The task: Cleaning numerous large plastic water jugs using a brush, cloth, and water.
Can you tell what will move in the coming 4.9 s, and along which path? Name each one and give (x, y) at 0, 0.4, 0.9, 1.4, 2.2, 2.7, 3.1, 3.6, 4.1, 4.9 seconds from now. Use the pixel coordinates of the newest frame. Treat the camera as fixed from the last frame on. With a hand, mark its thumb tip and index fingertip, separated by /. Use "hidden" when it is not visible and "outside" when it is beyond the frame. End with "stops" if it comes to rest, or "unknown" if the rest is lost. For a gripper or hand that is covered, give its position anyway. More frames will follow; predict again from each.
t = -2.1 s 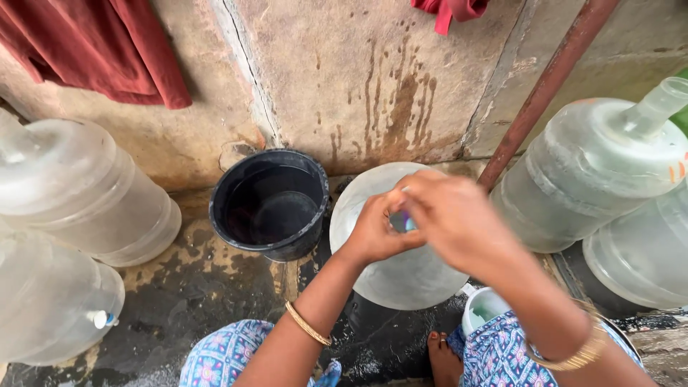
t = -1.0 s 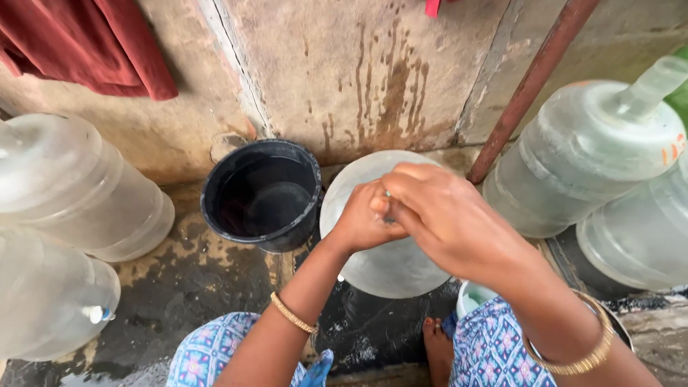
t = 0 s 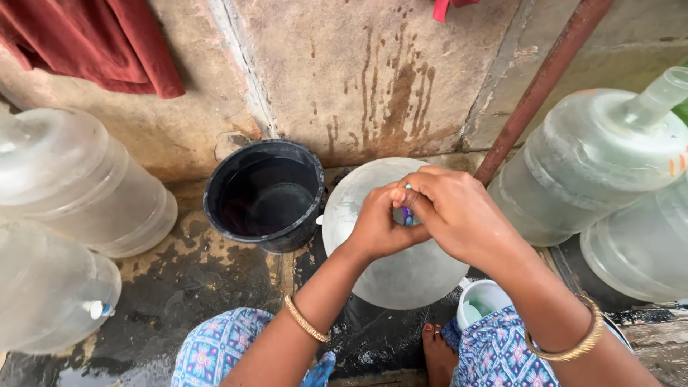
large clear plastic water jug with white tap: (396, 241) (396, 242) (395, 245) (392, 248) (403, 249) (407, 244) (408, 236) (387, 244) (369, 258) (361, 257)
purple and teal toothbrush: (406, 213) (408, 218) (397, 223) (395, 224) (397, 226) (387, 213) (379, 201) (365, 222) (351, 242) (363, 232)
left hand: (434, 228)/(426, 204) (429, 231)/(417, 212) (421, 239)/(409, 211) (419, 243)/(413, 206) (428, 236)/(414, 208) (418, 235)/(405, 212) (415, 228)/(410, 212) (407, 242)/(403, 216) (395, 261)/(392, 230) (395, 249)/(386, 209)
right hand: (409, 197)/(406, 195) (413, 204)/(411, 203) (390, 200)/(398, 204) (394, 206)/(390, 201) (396, 202)/(400, 201) (386, 202)/(392, 204) (382, 206)/(388, 205) (359, 210)/(364, 211) (329, 234)/(346, 229) (355, 219)/(364, 216)

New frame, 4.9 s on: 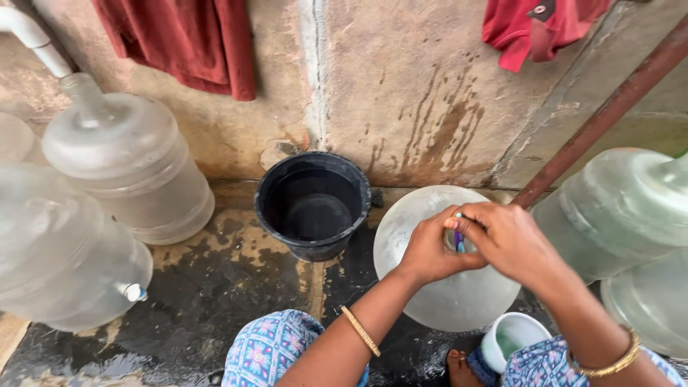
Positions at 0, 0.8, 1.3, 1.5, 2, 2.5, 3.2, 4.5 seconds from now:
large clear plastic water jug with white tap: (447, 262) (459, 269) (458, 266) (467, 263) (466, 260) (463, 263) (462, 262) (469, 260)
purple and teal toothbrush: (459, 238) (482, 256) (516, 249) (501, 255) (478, 232) (488, 251) (493, 249) (493, 255)
left hand: (485, 258)/(475, 221) (491, 277)/(490, 241) (500, 277)/(498, 238) (504, 279)/(505, 239) (498, 269)/(488, 232) (519, 289)/(518, 236) (510, 283)/(511, 244) (504, 274)/(501, 233)
right hand: (456, 224)/(459, 224) (478, 236)/(480, 236) (530, 221)/(517, 222) (504, 237)/(498, 236) (475, 233)/(475, 232) (483, 236)/(490, 241) (497, 237)/(495, 229) (492, 239)/(494, 233)

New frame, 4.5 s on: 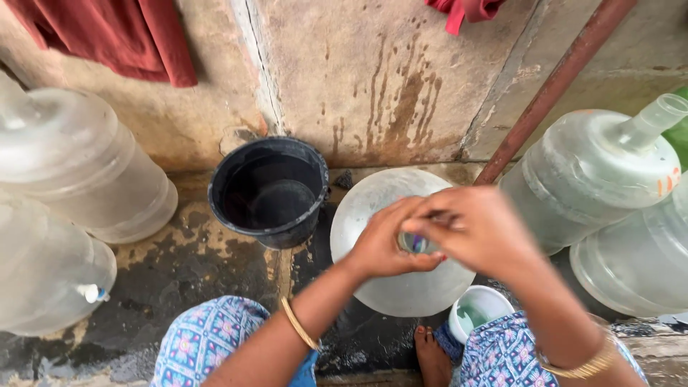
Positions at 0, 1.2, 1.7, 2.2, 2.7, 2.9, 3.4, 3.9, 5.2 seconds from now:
large clear plastic water jug with white tap: (403, 245) (418, 237) (412, 233) (409, 235) (382, 224) (377, 219) (368, 214) (363, 211) (354, 241)
purple and teal toothbrush: (417, 240) (436, 233) (465, 218) (612, 212) (497, 303) (497, 304) (460, 297) (438, 307) (417, 325)
blue scrubbing cloth: (447, 341) (447, 341) (447, 341) (447, 341) (447, 341) (447, 341) (447, 341) (447, 341) (475, 208)
left hand: (438, 257)/(434, 215) (450, 251)/(453, 222) (442, 250)/(437, 226) (432, 257)/(431, 220) (410, 219)/(397, 189) (405, 217)/(389, 185) (387, 217)/(372, 182) (381, 217)/(364, 183) (386, 210)/(366, 179)
right hand: (413, 224)/(420, 217) (433, 219)/(435, 211) (471, 196)/(469, 191) (673, 178)/(661, 183) (554, 300)/(552, 305) (550, 306)/(548, 308) (531, 305)/(528, 304) (497, 320)/(495, 318) (491, 216)/(488, 214)

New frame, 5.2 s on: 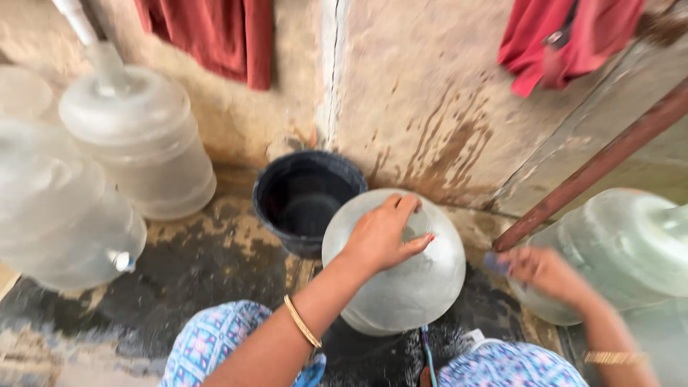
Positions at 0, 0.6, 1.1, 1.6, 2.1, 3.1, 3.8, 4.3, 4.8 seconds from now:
large clear plastic water jug with white tap: (393, 261) (383, 266) (385, 267) (385, 274) (373, 281) (389, 290) (380, 298) (381, 302) (382, 313)
blue scrubbing cloth: (496, 262) (422, 269) (429, 243) (429, 243) (423, 247) (366, 297) (345, 316) (404, 240) (417, 283)
left hand: (430, 240)/(415, 208) (421, 244)/(407, 214) (418, 245)/(407, 218) (406, 255)/(398, 229) (374, 252)/(363, 241) (395, 249)/(395, 219) (376, 239)/(368, 234) (387, 256)/(383, 244) (392, 258)/(384, 254)
right hand: (515, 271)/(512, 268) (410, 270)/(425, 249) (430, 249)/(441, 233) (439, 244)/(440, 235) (426, 253)/(427, 236) (343, 307)/(397, 262) (345, 338)/(352, 295) (403, 242)/(399, 236) (412, 294)/(421, 267)

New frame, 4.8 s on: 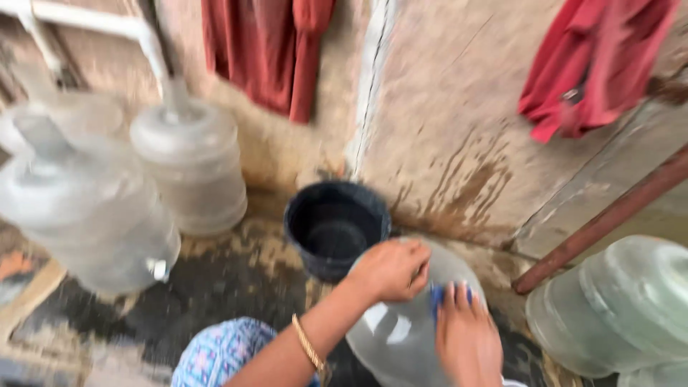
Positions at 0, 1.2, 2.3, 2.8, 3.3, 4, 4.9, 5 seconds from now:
large clear plastic water jug with white tap: (413, 317) (412, 321) (413, 311) (413, 312) (413, 316) (420, 309) (411, 298) (414, 299)
blue scrubbing cloth: (443, 296) (461, 310) (396, 370) (419, 358) (460, 334) (458, 307) (445, 341) (462, 322)
left hand: (426, 267)/(418, 262) (392, 259)/(390, 261) (384, 256)/(374, 247) (386, 257)/(374, 248) (391, 261)/(380, 252) (394, 257)/(384, 247) (397, 247)/(388, 239) (399, 247)/(390, 240)
right hand: (440, 305)/(450, 280) (469, 321)/(459, 300) (381, 386)/(419, 364) (418, 347)/(446, 331) (456, 339)/(453, 326) (473, 315)/(463, 300) (465, 331)/(458, 326) (473, 326)/(467, 322)

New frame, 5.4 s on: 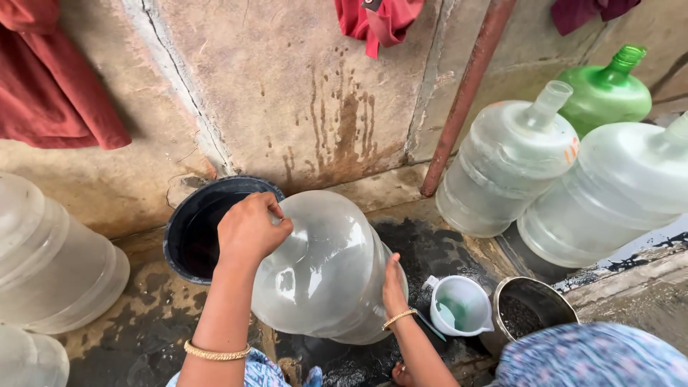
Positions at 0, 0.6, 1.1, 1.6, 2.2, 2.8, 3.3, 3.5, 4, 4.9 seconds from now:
large clear plastic water jug with white tap: (325, 268) (333, 260) (338, 258) (332, 261) (327, 266) (328, 251) (328, 246) (333, 248) (323, 270) (317, 271)
blue scrubbing cloth: (383, 255) (377, 249) (375, 253) (389, 270) (403, 288) (390, 287) (375, 272) (393, 280) (388, 266) (383, 276)
left hand: (287, 224)/(276, 221) (294, 225)/(280, 220) (286, 228)/(273, 224) (267, 232)/(254, 228) (263, 234)/(250, 230) (272, 222)/(254, 220) (281, 219)/(266, 216) (288, 230)/(274, 210) (273, 213)/(257, 225) (254, 231)/(242, 231)
right hand: (397, 256)/(392, 258) (397, 253)/(385, 245) (393, 249)/(380, 247) (390, 255)/(380, 257) (399, 273)/(396, 289) (381, 276)/(390, 288) (369, 287)/(384, 271) (385, 280)/(391, 271) (402, 264)/(381, 256) (390, 280)/(387, 267)

